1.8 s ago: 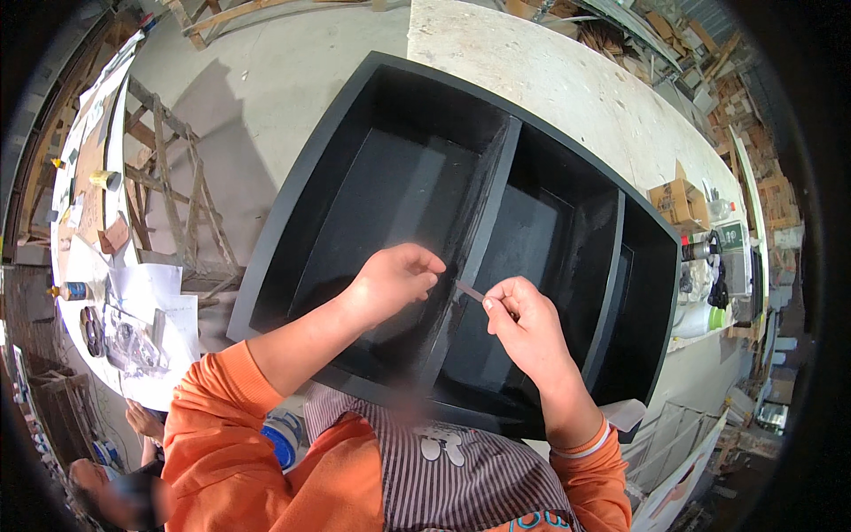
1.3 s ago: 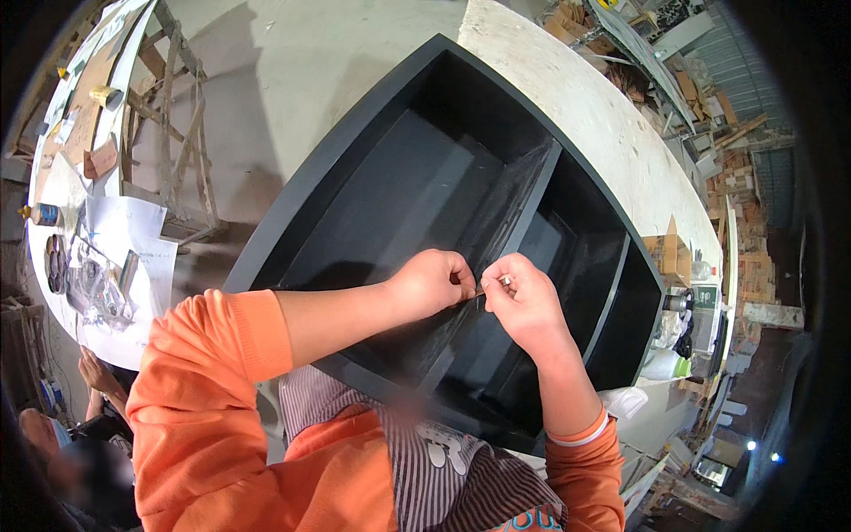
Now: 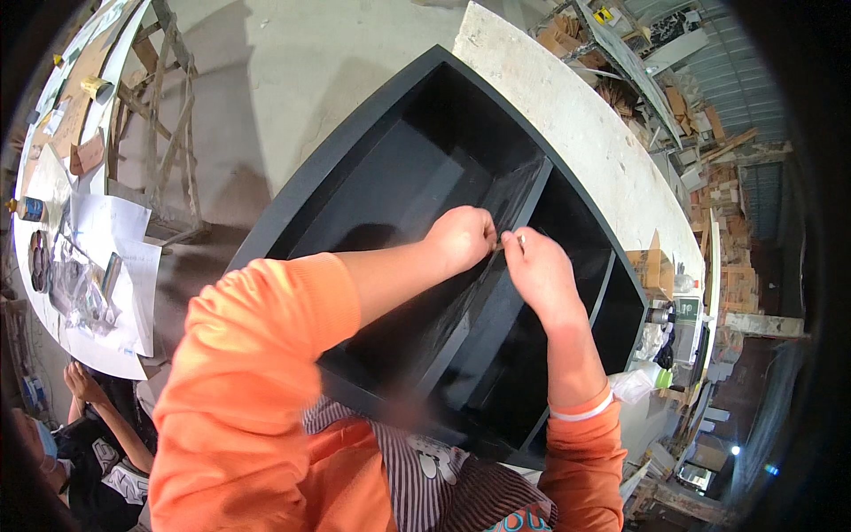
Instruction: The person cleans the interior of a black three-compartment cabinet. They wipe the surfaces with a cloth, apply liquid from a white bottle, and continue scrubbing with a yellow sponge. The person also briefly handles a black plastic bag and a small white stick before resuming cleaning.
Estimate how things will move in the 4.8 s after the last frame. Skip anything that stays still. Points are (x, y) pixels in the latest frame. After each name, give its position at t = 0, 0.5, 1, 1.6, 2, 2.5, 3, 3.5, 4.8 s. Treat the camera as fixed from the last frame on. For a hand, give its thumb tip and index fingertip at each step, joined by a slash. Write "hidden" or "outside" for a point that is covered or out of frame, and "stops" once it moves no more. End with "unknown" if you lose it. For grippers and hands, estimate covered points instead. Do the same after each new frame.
small thin metal scraper blade: (499, 245) (477, 282) (450, 350) (530, 331) (503, 324) (480, 324) (458, 323) (458, 290) (462, 289)
left hand: (493, 243)/(485, 242) (472, 280)/(462, 275) (424, 322)/(421, 318) (471, 242)/(455, 195) (429, 384)/(407, 322) (418, 321)/(410, 314) (440, 311)/(440, 299) (448, 281)/(449, 275) (431, 313)/(432, 271)
right hand: (509, 235)/(515, 251) (485, 274)/(497, 287) (471, 347)/(475, 362) (550, 339)/(529, 352) (522, 333)/(503, 345) (497, 335)/(478, 344) (472, 326)/(462, 325) (468, 298)/(463, 297) (472, 299)/(468, 297)

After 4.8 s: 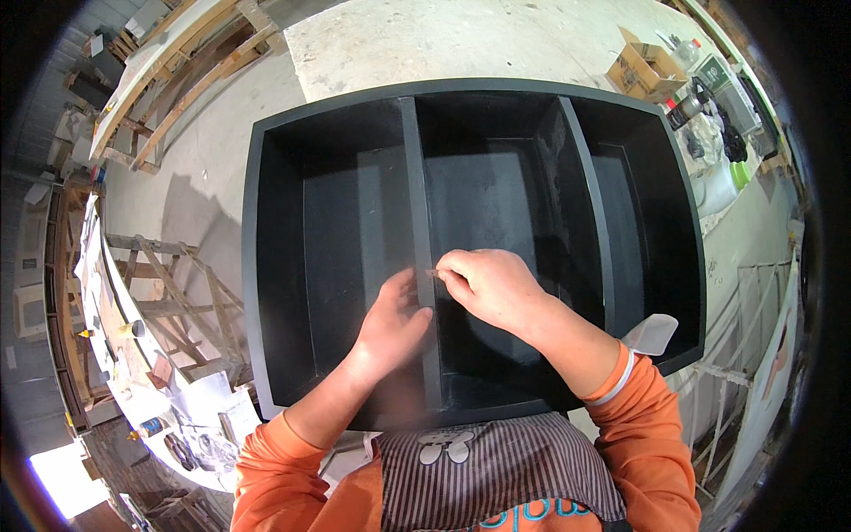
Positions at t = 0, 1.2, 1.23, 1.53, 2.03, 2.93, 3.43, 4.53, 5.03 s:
small thin metal scraper blade: (433, 273) (436, 269) (436, 269) (436, 272) (440, 274) (430, 243) (492, 253) (492, 224) (650, 360)
left hand: (427, 310)/(410, 272) (432, 311)/(415, 268) (432, 312)/(415, 269) (432, 312)/(415, 269) (432, 312)/(415, 269) (440, 316)/(417, 266) (426, 205)/(380, 184) (435, 362)/(439, 327) (570, 354)/(547, 303)
right hand: (447, 275)/(448, 272) (451, 274)/(452, 272) (451, 274)/(452, 271) (452, 278)/(453, 275) (452, 278)/(452, 275) (445, 251)/(450, 253) (502, 260)/(498, 256) (507, 233)/(498, 226) (652, 366)/(646, 360)

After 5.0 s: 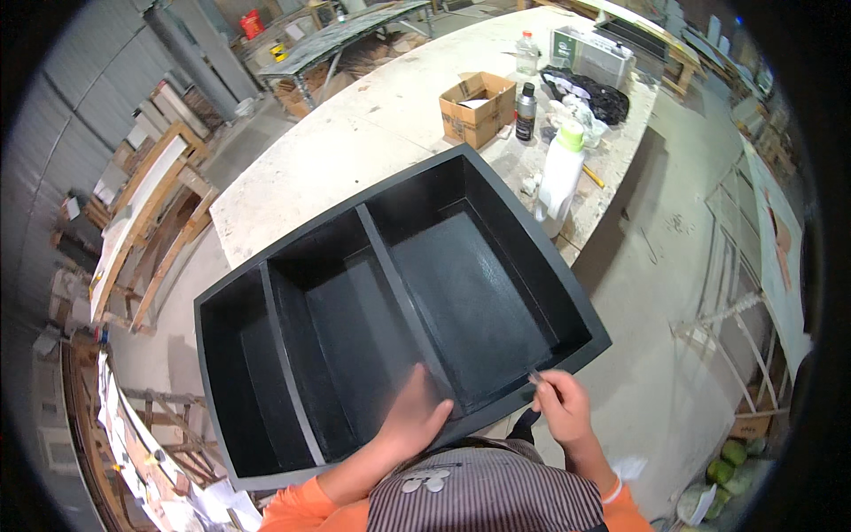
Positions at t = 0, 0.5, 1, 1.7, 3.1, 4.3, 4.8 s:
small thin metal scraper blade: (536, 379) (617, 380) (649, 362) (654, 238) (589, 157) hidden hidden
yellow sanding sponge: (593, 176) (593, 176) (593, 176) (593, 176) (612, 164) (615, 237) (627, 364)
left hand: (448, 404)/(417, 368) (376, 274)/(358, 288) (361, 283)/(345, 300) (358, 313)/(328, 325) (612, 183)/(608, 186) (618, 248)/(608, 253) (614, 371)/(609, 373)
right hand: (539, 384)/(533, 381) (622, 387)/(616, 385) (652, 369)/(645, 365) (658, 240)/(657, 241) (613, 172)/(603, 172) (611, 252)/(602, 253) (550, 210)/(544, 206)

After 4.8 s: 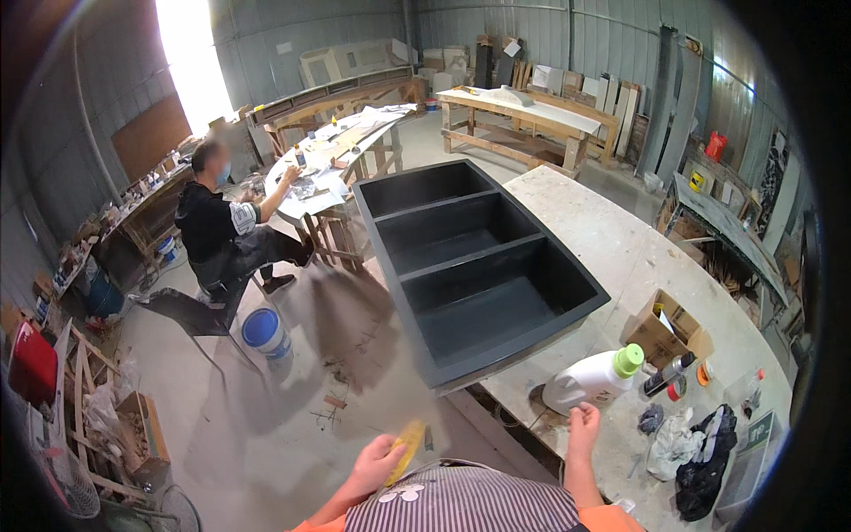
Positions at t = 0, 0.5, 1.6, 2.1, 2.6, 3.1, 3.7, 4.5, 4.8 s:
yellow sanding sponge: (406, 450) (336, 430) (329, 270) (389, 221) (423, 219) (432, 223) (439, 222) (422, 225) (447, 218)
white detergent bottle with green cap: (590, 380) (603, 357) (604, 378) (640, 409) (489, 205) (426, 172) (423, 159) (435, 164) (447, 171)
left hand: (403, 447)/(402, 447) (333, 424)/(336, 427) (327, 270)/(328, 274) (391, 217)/(389, 223) (422, 224)/(427, 216) (425, 229)/(435, 224) (429, 239)/(451, 226) (411, 245)/(431, 229) (437, 234)/(453, 221)
right hand: (574, 408)/(578, 404) (572, 390)/(591, 383) (578, 386)/(581, 390) (618, 450)/(635, 455) (508, 294)/(521, 268) (453, 238)/(456, 216) (448, 219)/(447, 200) (453, 233)/(460, 215) (466, 238)/(468, 217)

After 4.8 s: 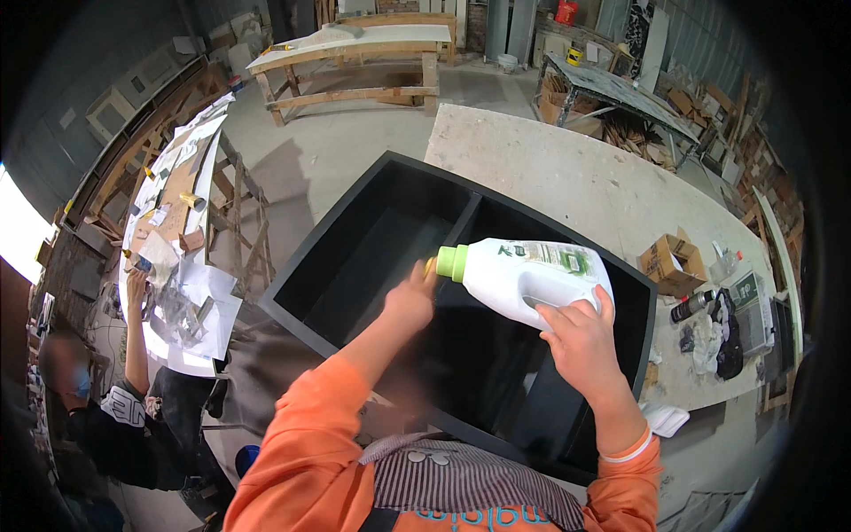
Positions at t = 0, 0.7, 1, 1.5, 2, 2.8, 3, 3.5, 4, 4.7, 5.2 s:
yellow sanding sponge: (429, 269) (414, 286) (407, 295) (405, 296) (399, 308) (445, 238) (399, 301) (422, 263) (441, 234) (428, 249) (453, 212)
white detergent bottle with green cap: (529, 279) (524, 257) (540, 265) (603, 326) (588, 331) (591, 345) (591, 346) (590, 345) stops
left hand: (426, 296)/(432, 263) (426, 305)/(421, 270) (411, 321)/(413, 286) (409, 328)/(413, 287) (399, 337)/(411, 299) (438, 257)/(449, 241) (393, 324)/(412, 297) (418, 290)/(431, 259) (438, 256)/(449, 228) (422, 273)/(437, 244) (447, 235)/(458, 211)
right hand: (548, 337)/(543, 310) (551, 313)/(536, 300) (561, 324)/(553, 303) (586, 380)/(598, 362) (571, 370)/(580, 358) (574, 377)/(580, 365) (571, 377)/(578, 364) (575, 377)/(581, 369) stops

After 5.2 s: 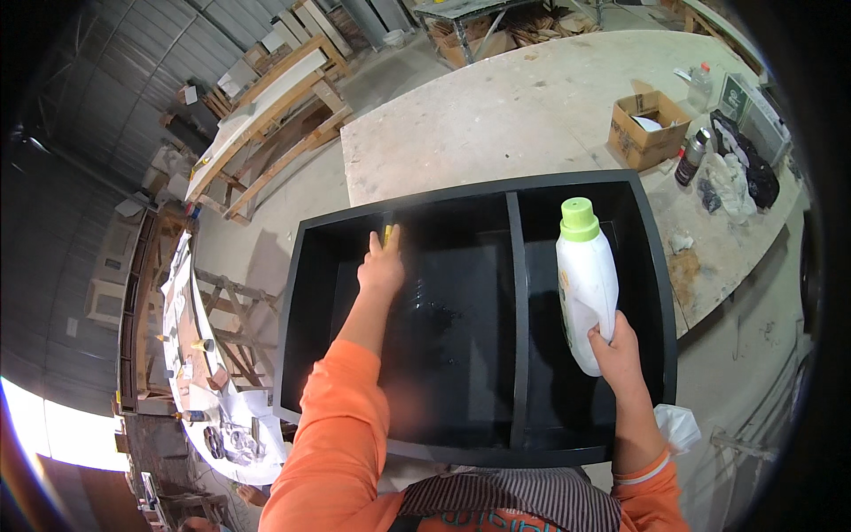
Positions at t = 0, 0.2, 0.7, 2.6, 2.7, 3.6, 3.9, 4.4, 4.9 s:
yellow sanding sponge: (388, 235) (379, 314) (388, 258) (375, 355) (372, 370) (380, 386) (387, 390) (389, 373) (403, 321)
white detergent bottle with green cap: (586, 286) (586, 288) (590, 286) (578, 286) (577, 287) (575, 289) stops
left hand: (396, 260)/(393, 231) (389, 338)/(384, 301) (394, 278)/(379, 244) (390, 345)/(369, 354) (388, 369)/(367, 379) (385, 393)/(362, 360) (390, 389)/(364, 369) (396, 367)/(378, 369) (395, 312)/(388, 313)

